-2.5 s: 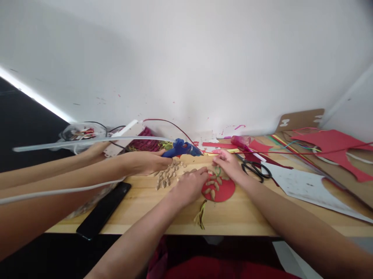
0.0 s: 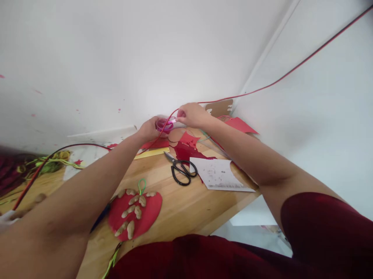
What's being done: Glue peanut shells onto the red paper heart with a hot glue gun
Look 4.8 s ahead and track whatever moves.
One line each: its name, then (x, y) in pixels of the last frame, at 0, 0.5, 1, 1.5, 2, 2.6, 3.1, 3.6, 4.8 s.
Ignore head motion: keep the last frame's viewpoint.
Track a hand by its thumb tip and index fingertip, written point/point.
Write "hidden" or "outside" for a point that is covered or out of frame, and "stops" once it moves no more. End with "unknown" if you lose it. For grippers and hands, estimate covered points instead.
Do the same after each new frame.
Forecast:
pink plastic cup: (164, 125) (163, 126) (177, 132) (162, 125) (159, 126) (159, 126) (160, 128) stops
small white stick: (173, 120) (179, 129) (186, 139) (186, 139) (180, 135) (167, 118) (161, 121) stops
black scissors: (181, 169) (181, 169) (181, 169) (181, 169) (181, 169) (181, 169) (181, 169) (181, 169) (169, 166)
left hand: (169, 136)/(166, 123) (166, 135)/(155, 128) (173, 138)/(181, 129) (164, 133)/(160, 125) (162, 135)/(153, 122) (162, 134)/(152, 121) (156, 132)/(150, 118) (186, 174)/(190, 172) (158, 170)/(171, 171)
right hand: (177, 120)/(180, 119) (211, 172)/(211, 158) (213, 162)/(216, 151) (203, 147)/(196, 137) (180, 135)/(186, 140) (165, 120)/(168, 117) (194, 144)/(196, 139) (221, 182)/(222, 162) (219, 182)/(222, 162)

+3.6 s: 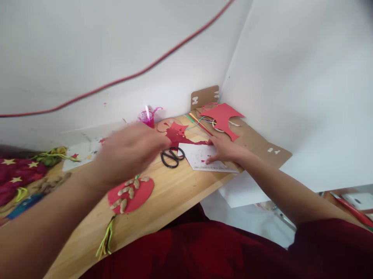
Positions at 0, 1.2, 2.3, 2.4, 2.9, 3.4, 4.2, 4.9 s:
pink plastic cup: (149, 119) (149, 119) (149, 119) (149, 119) (148, 117) (149, 120) (204, 202) (208, 212)
small white stick: (147, 112) (147, 112) (147, 112) (147, 112) (146, 111) (145, 114) (208, 190) (211, 205)
black scissors: (171, 157) (156, 152) (149, 155) stops
red foil sheet with white back: (204, 158) (204, 159) (204, 159) (204, 158) (203, 152) (205, 144) (220, 156) (219, 160)
left hand: (166, 153)/(171, 153) (145, 155)/(159, 156) (140, 143)/(140, 142) (135, 135)/(133, 138) (158, 122)/(138, 118) (155, 123)/(141, 121) (214, 219)/(200, 195) (215, 224)/(206, 206)
right hand: (206, 163)/(208, 146) (205, 163)/(208, 146) (209, 149)/(213, 143) (208, 149)/(213, 143) (209, 140)/(214, 137) (210, 132)/(215, 129) (224, 140)/(230, 139) (227, 149)/(231, 143)

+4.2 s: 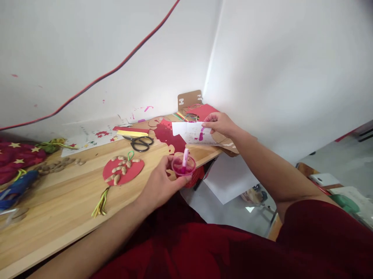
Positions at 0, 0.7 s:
pink plastic cup: (183, 167) (192, 189)
small white stick: (185, 157) (195, 182)
left hand: (190, 175)/(180, 162) (198, 196)/(191, 184)

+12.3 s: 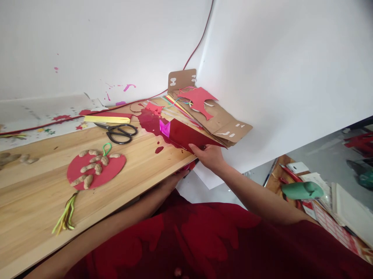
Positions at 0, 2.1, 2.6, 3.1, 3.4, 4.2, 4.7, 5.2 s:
red foil sheet with white back: (186, 136) (181, 109) (179, 114) (176, 118) (177, 122) (186, 132) (189, 141) (192, 149)
right hand: (190, 144)/(192, 150) (185, 116)/(188, 121) unknown

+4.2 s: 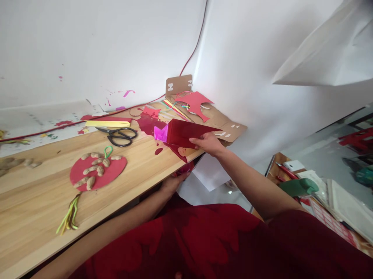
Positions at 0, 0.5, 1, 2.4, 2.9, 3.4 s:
red foil sheet with white back: (184, 133) (187, 142) (190, 149) (165, 120) (170, 121) (173, 122)
right hand: (188, 140)/(196, 146) (193, 149)/(195, 153) (196, 156)/(201, 165) (172, 126)/(181, 130) (176, 128)/(186, 130) (177, 129)/(186, 135)

